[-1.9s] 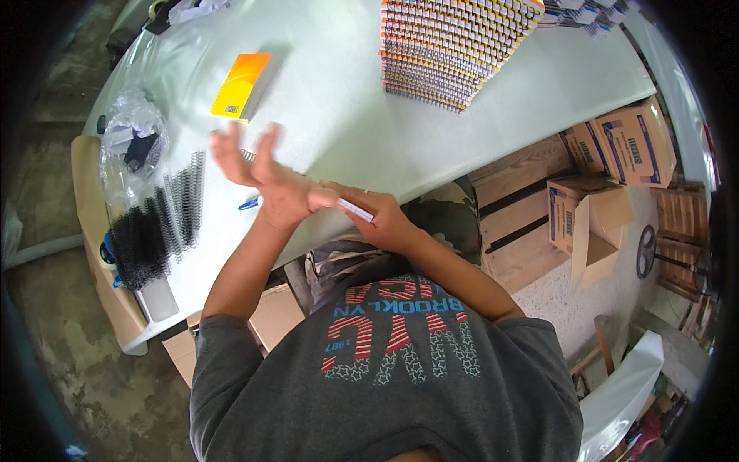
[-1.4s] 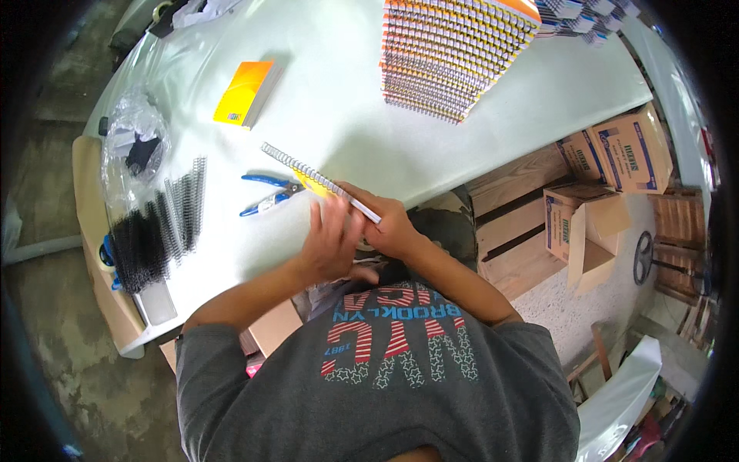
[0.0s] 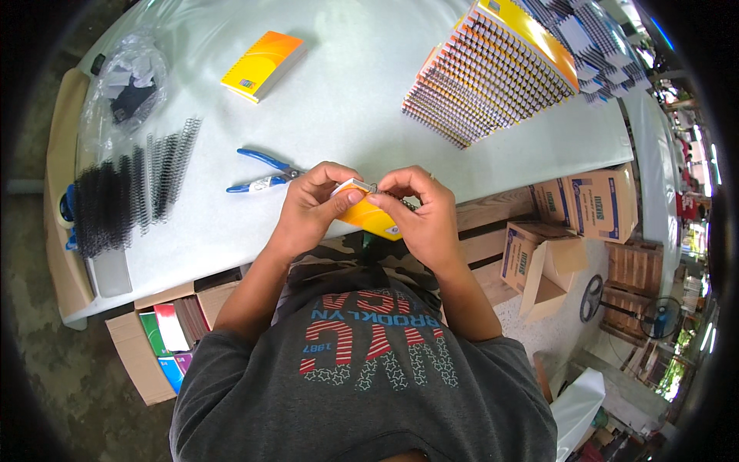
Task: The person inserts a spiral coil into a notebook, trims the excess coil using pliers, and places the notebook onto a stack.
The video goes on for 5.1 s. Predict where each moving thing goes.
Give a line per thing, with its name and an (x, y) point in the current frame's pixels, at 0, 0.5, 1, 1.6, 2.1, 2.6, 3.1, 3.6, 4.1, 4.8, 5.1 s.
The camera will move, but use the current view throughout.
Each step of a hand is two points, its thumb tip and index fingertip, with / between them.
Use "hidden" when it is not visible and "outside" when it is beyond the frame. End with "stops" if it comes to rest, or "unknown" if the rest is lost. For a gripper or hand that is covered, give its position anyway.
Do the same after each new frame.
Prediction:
yellow-orange notebook: (367, 213) (380, 228) (359, 211) (378, 213) (369, 212) (354, 226) (396, 176) (369, 199) (373, 203) stops
black spiral coil: (369, 188) hidden hidden (374, 182) (380, 193) (366, 208) (382, 167) (355, 195) (359, 201) stops
blue-handled pliers: (270, 173) (270, 173) (270, 173) (270, 173) (270, 173) (270, 173) (270, 173) (294, 207) (324, 213) (315, 212) (305, 210)
left hand: (357, 193)/(358, 184) (384, 233)/(390, 222) (372, 225)/(375, 214) (353, 184)/(360, 173) (350, 194)/(356, 182) (333, 209)/(332, 199) (330, 217)/(318, 183) (279, 189)/(314, 206) (306, 189)/(352, 216) (304, 181)/(335, 215) (303, 181)/(326, 217)
right hand: (377, 198)/(378, 185) (372, 243)/(371, 177) (375, 221)/(378, 146) (386, 192)/(387, 178) (379, 203)/(385, 189) (362, 217)/(371, 199) (416, 116)/(404, 130) (322, 151)/(339, 175) (321, 157)/(333, 174) (323, 154)/(333, 170) (323, 149)/(337, 174)

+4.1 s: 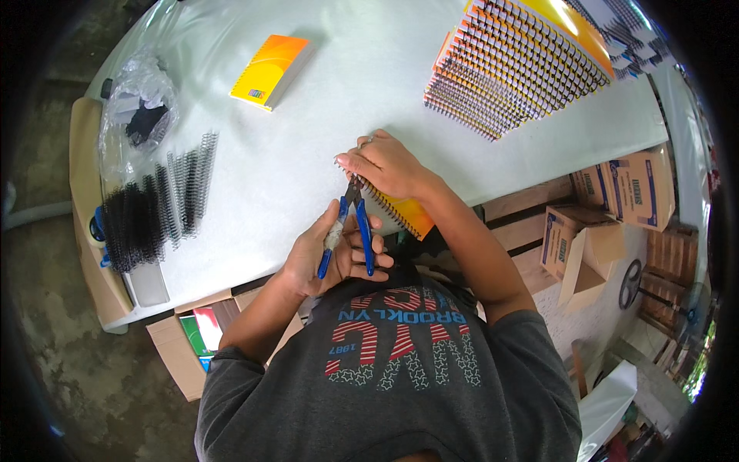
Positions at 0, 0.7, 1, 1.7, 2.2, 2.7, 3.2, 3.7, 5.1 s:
yellow-orange notebook: (401, 206) (403, 204) (404, 203) (401, 202) (404, 203) (562, 147) (573, 14) (566, 15) (566, 15)
black spiral coil: (386, 204) (389, 201) (390, 201) (386, 202) (393, 208) (531, 157) outside hidden hidden
blue-handled pliers: (350, 219) (344, 218) (334, 216) (293, 192) stops
yellow-orange notebook: (269, 70) (269, 70) (269, 70) (269, 70) (269, 70) (269, 70) (269, 70) (269, 70) (372, 156)
left hand: (329, 199)/(379, 222) (326, 190)/(362, 221) (324, 192)/(352, 225) (322, 190)/(312, 152) (148, 115)/(123, 116) (433, 120)/(464, 96) outside (308, 34)/(291, 23) (200, 169)/(190, 167)
right hand: (341, 163)/(358, 177) (343, 160)/(357, 173) (343, 154)/(361, 177) (342, 154)/(359, 180) (344, 173)/(358, 173) (591, 151)/(595, 138) (602, 64)/(610, 46) (608, 150)/(629, 128) (387, 162)/(373, 140)

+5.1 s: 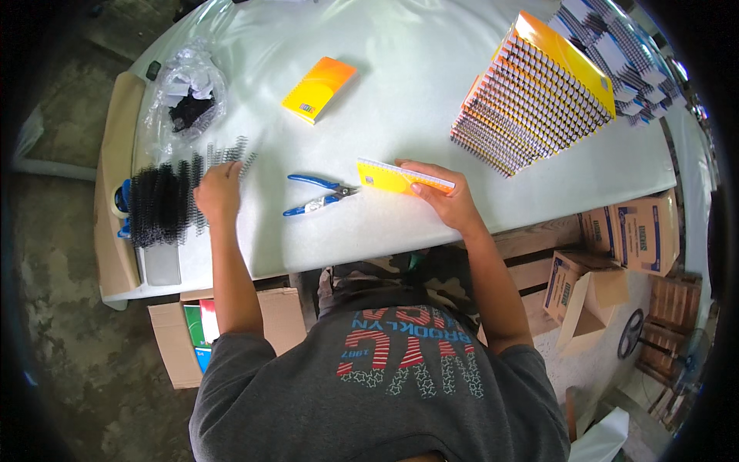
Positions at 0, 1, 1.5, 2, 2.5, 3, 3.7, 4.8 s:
yellow-orange notebook: (400, 179) (401, 176) (401, 178) (402, 180) (402, 196) (403, 224) (392, 237) (391, 249)
black spiral coil: (240, 171) (344, 162) (346, 155) (346, 155) (342, 143) (290, 194) hidden (320, 196)
left hand: (238, 165)/(228, 162) (337, 162)/(330, 169) (336, 138)/(341, 171) (351, 168)/(359, 146) (383, 239)/(364, 172) (381, 241)/(340, 158) (402, 202)/(337, 149) (410, 196)/(394, 135)
right hand: (413, 185)/(403, 164) (415, 186)/(406, 162) (413, 185)/(404, 167) (414, 186)/(404, 169) (407, 206)/(399, 185) (407, 232)/(393, 211) (392, 238)/(382, 207) (382, 241)/(387, 231)

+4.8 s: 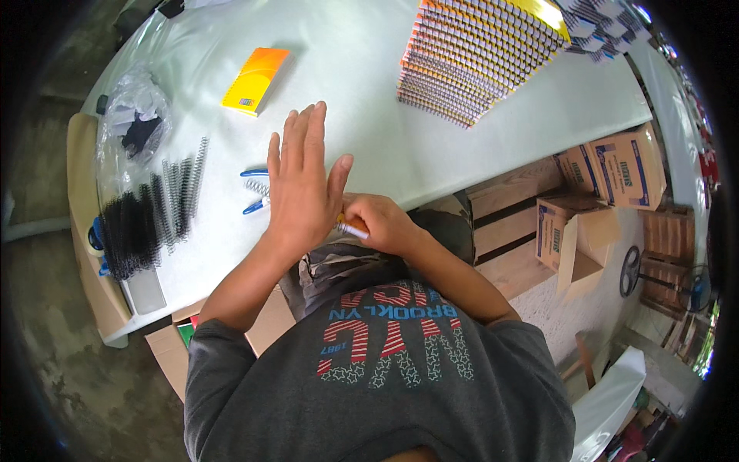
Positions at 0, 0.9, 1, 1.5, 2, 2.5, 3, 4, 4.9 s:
yellow-orange notebook: (350, 228) (353, 206) (349, 209) (343, 185) (351, 197) (345, 204) (360, 207) (361, 208) (377, 170)
black spiral coil: (263, 189) (245, 158) (262, 166) (318, 172) (353, 176) (340, 172) (358, 182) (369, 184) (368, 161)
left hand: (358, 167)/(326, 108) (362, 192)/(284, 106) (356, 161)/(300, 99) (349, 74)/(249, 30) (365, 210)/(338, 148) (321, 180)/(322, 171) (336, 188)/(340, 177) (343, 191)/(343, 185) (355, 230)/(344, 215)
right hand: (344, 221)/(345, 209) (328, 205)/(322, 189) (344, 193)/(343, 186) (332, 193)/(332, 172) (327, 204)/(357, 124) (343, 180)/(343, 156) (342, 194)/(353, 173) (358, 194)/(368, 180) (383, 99)/(376, 119)

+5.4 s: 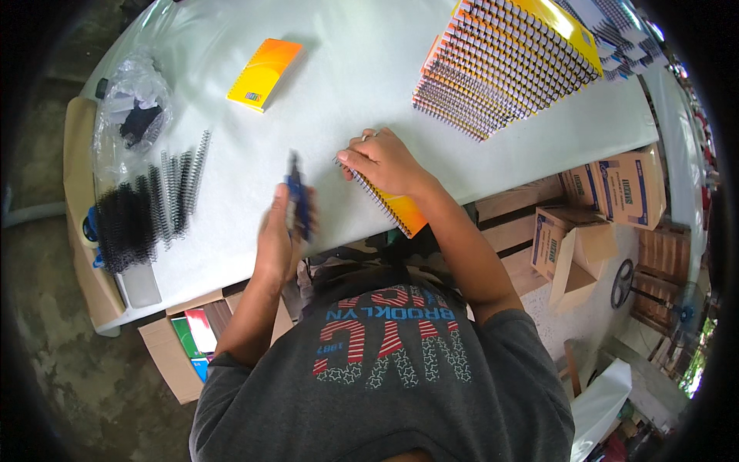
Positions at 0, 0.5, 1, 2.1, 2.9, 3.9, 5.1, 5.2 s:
blue-handled pliers: (298, 196) (347, 213) (343, 211) (262, 184) (262, 184) (262, 184) (275, 160) (274, 149)
yellow-orange notebook: (393, 203) (397, 205) (399, 205) (399, 203) hidden (580, 16) (562, 17) (562, 17)
black spiral coil: (376, 200) (382, 204) (381, 203) (388, 205) hidden outside hidden hidden
yellow-orange notebook: (263, 73) (263, 73) (263, 73) (263, 73) (263, 73) (263, 73) (378, 153) (362, 158)
left hand: (289, 192)/(306, 189) (330, 194)/(370, 211) (331, 188)/(366, 212) (148, 107)/(132, 99) outside outside (299, 166)/(279, 121) (305, 166)/(299, 119)
right hand: (340, 157)/(353, 172) (340, 159)/(351, 166) (340, 158)/(351, 165) (354, 170)/(356, 172) (656, 117)/(654, 87) (585, 51)/(581, 42) (402, 158)/(386, 139) (383, 164)/(368, 144)

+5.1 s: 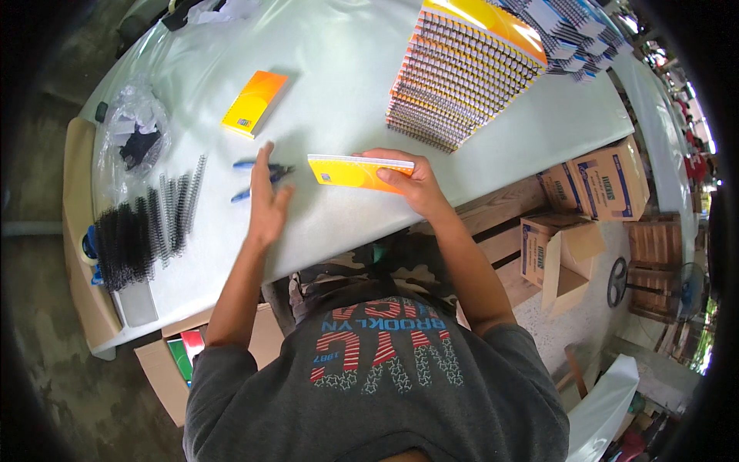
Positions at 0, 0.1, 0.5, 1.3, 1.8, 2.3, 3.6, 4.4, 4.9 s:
blue-handled pliers: (266, 177) (265, 166) (273, 161) stops
yellow-orange notebook: (358, 172) (344, 178) (335, 188) (337, 183) (337, 185) (338, 186) (348, 218) (341, 237) (337, 239)
black spiral coil: hidden hidden hidden (182, 190) (278, 176) (280, 179) (284, 190) (254, 190) (292, 212)
left hand: (288, 187)/(268, 146) (293, 186)/(286, 144) (224, 173)/(221, 159) (176, 179)/(186, 173) (273, 169)/(277, 195) (288, 190)/(292, 162) (324, 217)/(246, 150) (353, 249)/(303, 183) (364, 296)/(350, 228)
right hand: (377, 173)/(363, 157) (361, 179)/(347, 163) (348, 193)/(335, 178) (349, 184)/(337, 168) (349, 188)/(337, 174) (348, 190)/(337, 175) (345, 221)/(333, 204) (336, 244)/(321, 217) (334, 247)/(327, 218)

